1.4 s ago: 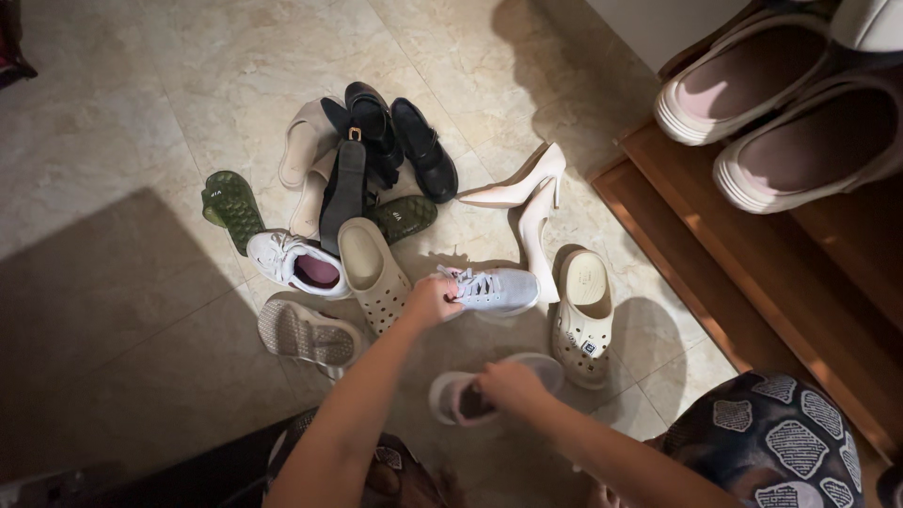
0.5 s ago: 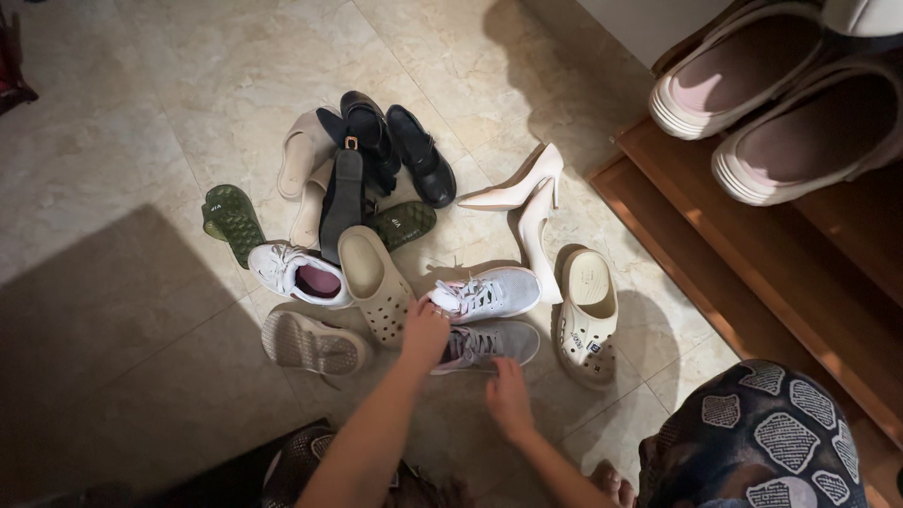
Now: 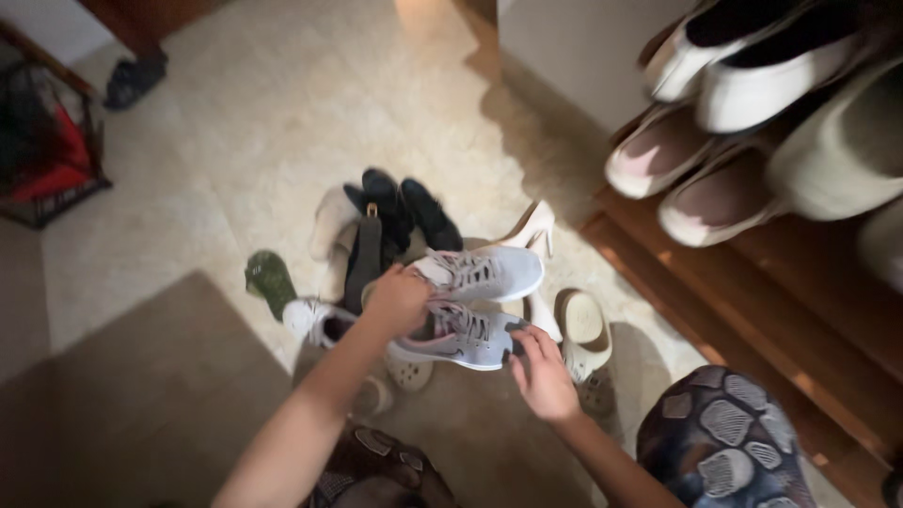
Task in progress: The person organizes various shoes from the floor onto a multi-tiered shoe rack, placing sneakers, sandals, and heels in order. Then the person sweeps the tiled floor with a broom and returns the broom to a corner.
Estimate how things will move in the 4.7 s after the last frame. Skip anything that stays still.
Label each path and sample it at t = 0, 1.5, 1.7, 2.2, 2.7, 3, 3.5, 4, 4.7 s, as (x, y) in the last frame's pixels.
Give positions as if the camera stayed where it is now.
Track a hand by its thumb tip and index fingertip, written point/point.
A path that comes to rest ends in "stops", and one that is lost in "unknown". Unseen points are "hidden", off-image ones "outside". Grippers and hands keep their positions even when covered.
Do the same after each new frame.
gray sneaker with pink lining: (477, 274) outside outside outside outside outside hidden hidden hidden
gray sneaker with pink lining: (466, 336) outside outside outside outside outside hidden hidden hidden
cream clog with charms: (587, 346) (587, 346) (587, 346) (587, 346) (587, 346) (587, 346) (587, 346) (575, 380) (604, 392)
left hand: (418, 310)/(420, 302) outside outside outside outside outside (839, 277)/(861, 243) (419, 333)/(409, 313) (405, 376)/(391, 374)

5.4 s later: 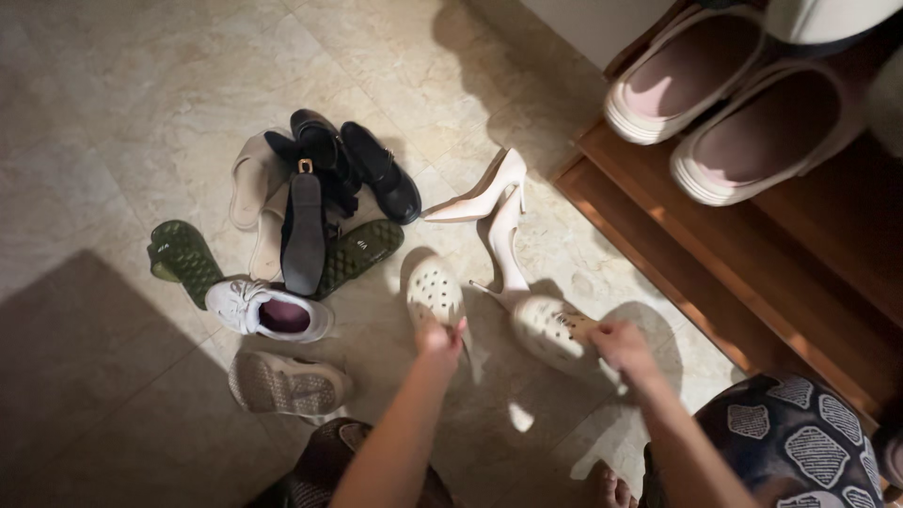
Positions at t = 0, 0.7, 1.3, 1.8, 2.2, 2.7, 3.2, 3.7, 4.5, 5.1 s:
plain cream clog: (439, 310) (544, 352) (596, 360) outside outside outside outside outside outside outside
cream clog with charms: (567, 341) (597, 352) (643, 371) outside outside outside outside outside outside outside
white sneaker with maroon insole: (289, 384) (289, 384) (289, 384) (289, 384) (289, 384) (289, 384) (289, 384) (289, 384) (289, 384) (327, 389)
left hand: (435, 310)/(439, 303) (541, 366)/(552, 370) (605, 379)/(624, 388) outside outside/(902, 401) (872, 420)/(885, 358) (865, 385)/(872, 369) (886, 396)/(896, 382) (640, 288)/(634, 266) (318, 381)/(256, 417)
right hand: (587, 333)/(587, 338) (592, 372)/(591, 374) (608, 386)/(610, 384) (885, 383)/(900, 400) outside outside outside outside (765, 301)/(785, 278) (548, 331)/(549, 309)

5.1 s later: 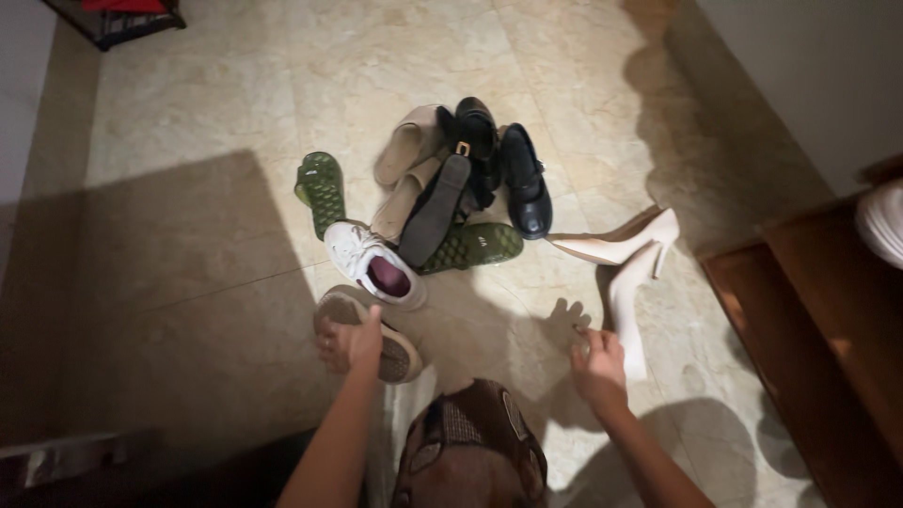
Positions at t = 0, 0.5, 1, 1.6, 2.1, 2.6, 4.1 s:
white sneaker with maroon insole: (374, 264) (374, 264) (369, 242) (381, 268) (558, 99) hidden hidden
white sneaker with maroon insole: (368, 334) (341, 332) (332, 355) (516, 292) outside hidden hidden
left hand: (376, 312)/(322, 319) (336, 322)/(281, 335) (379, 276)/(369, 262) (402, 281)/(398, 265) (590, 142)/(581, 103) unknown
right hand: (575, 350)/(583, 332) (449, 323)/(449, 314) (366, 406)/(361, 378) (534, 345)/(530, 325) (689, 272)/(734, 241) unknown

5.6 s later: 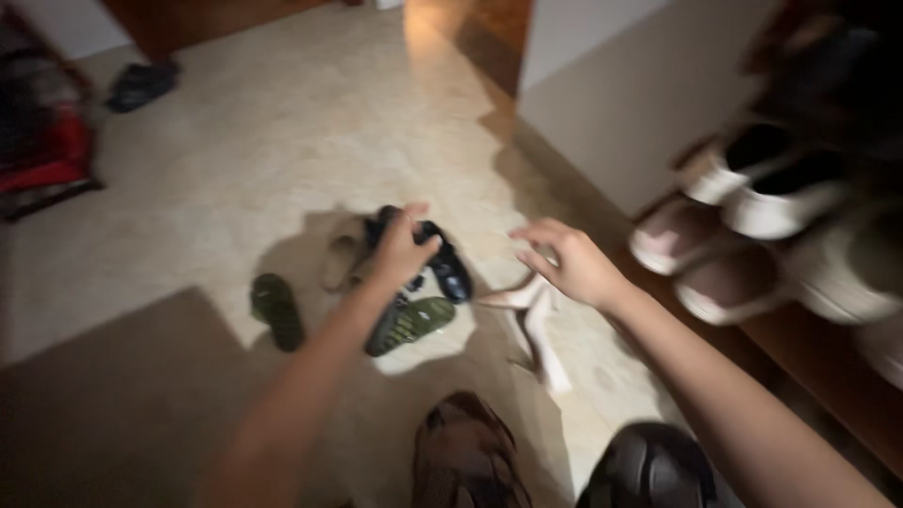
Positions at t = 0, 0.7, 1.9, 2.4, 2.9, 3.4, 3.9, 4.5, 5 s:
black suede flat with gold buckle: (387, 322) (373, 282) (386, 263) (527, 81) outside hidden outside outside outside
black suede flat with gold buckle: (368, 232) (368, 232) (441, 164) outside outside hidden outside outside outside
left hand: (437, 245)/(428, 212) (371, 288)/(372, 278) (342, 260)/(353, 255) (472, 48)/(474, 45) outside unknown
right hand: (520, 261)/(514, 241) (449, 284)/(441, 280) (475, 158)/(472, 148) outside outside outside outside outside outside

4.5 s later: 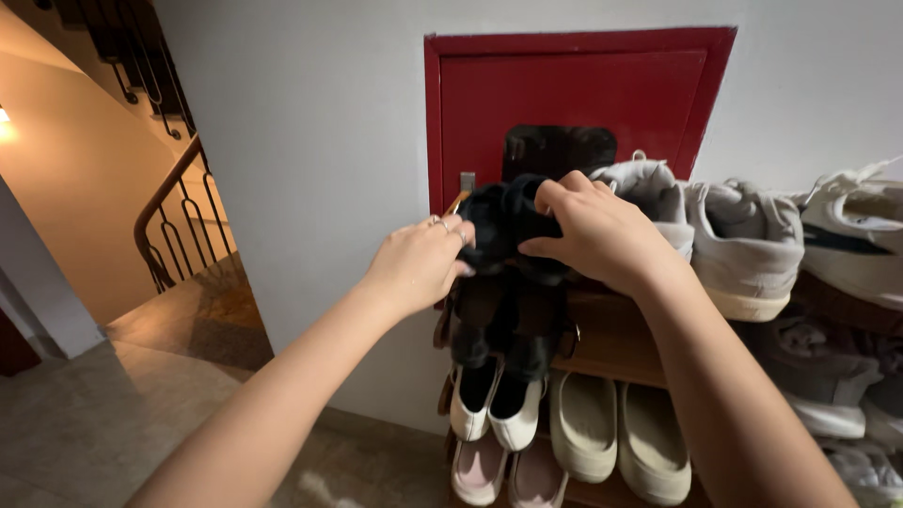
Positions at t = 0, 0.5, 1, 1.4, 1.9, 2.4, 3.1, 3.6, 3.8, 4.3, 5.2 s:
black suede flat with gold buckle: (533, 219) (534, 227) hidden hidden hidden hidden (626, 321) stops
black suede flat with gold buckle: (480, 229) (477, 236) hidden hidden hidden hidden (519, 274) stops
black leather Mary Jane shoe: outside outside outside outside outside outside outside outside outside outside (650, 391)
black leather Mary Jane shoe: outside outside outside outside outside outside outside outside outside outside (716, 502)
left hand: (466, 268)/(463, 245) (464, 286)/(465, 232) (359, 450)/(354, 387) outside outside outside outside outside outside outside (622, 455)/(632, 448)
right hand: (523, 248)/(543, 202) (510, 244)/(527, 204) (389, 486)/(376, 463) outside outside outside outside outside outside outside outside/(690, 464)

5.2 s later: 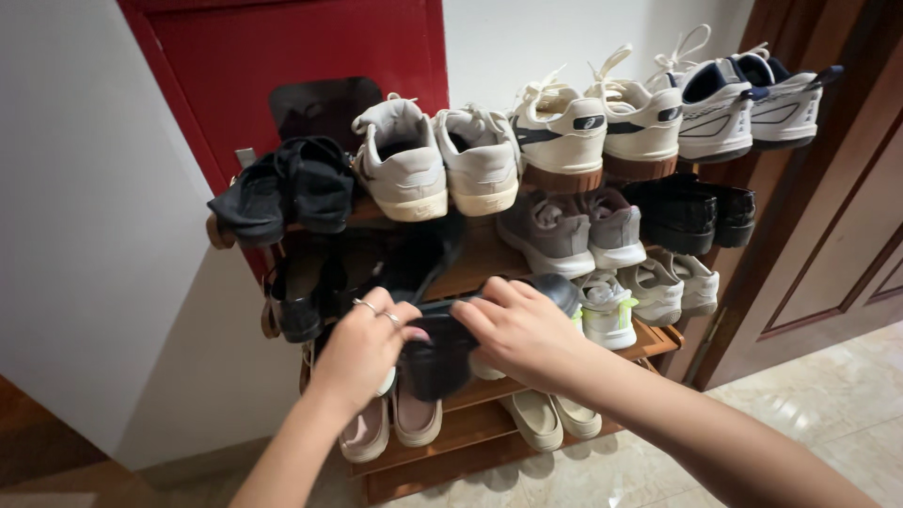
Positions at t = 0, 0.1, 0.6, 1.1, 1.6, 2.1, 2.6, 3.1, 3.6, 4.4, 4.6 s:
black leather Mary Jane shoe: (416, 265) (402, 270) (444, 261) (439, 288) (439, 280) (456, 275) (463, 286) hidden hidden hidden hidden
black leather Mary Jane shoe: (480, 327) (471, 331) (471, 317) (518, 300) (504, 267) (514, 274) (508, 271) hidden hidden hidden hidden
pale pink high heel: outside outside outside outside outside outside outside outside outside (435, 485) (423, 504)
left hand: (415, 327)/(421, 318) (405, 324)/(404, 312) (424, 321)/(425, 289) (421, 263)/(422, 260) (451, 259)/(437, 245) (485, 294)/(472, 285) (493, 310)/(460, 268) (318, 479)/(309, 464) outside outside outside
right hand: (479, 351)/(458, 309) (465, 339)/(444, 303) (498, 332)/(494, 290) (557, 305)/(557, 290) (523, 245)/(511, 240) (536, 251)/(519, 240) (499, 330)/(499, 279) (361, 486)/(339, 474) outside outside/(460, 507) outside

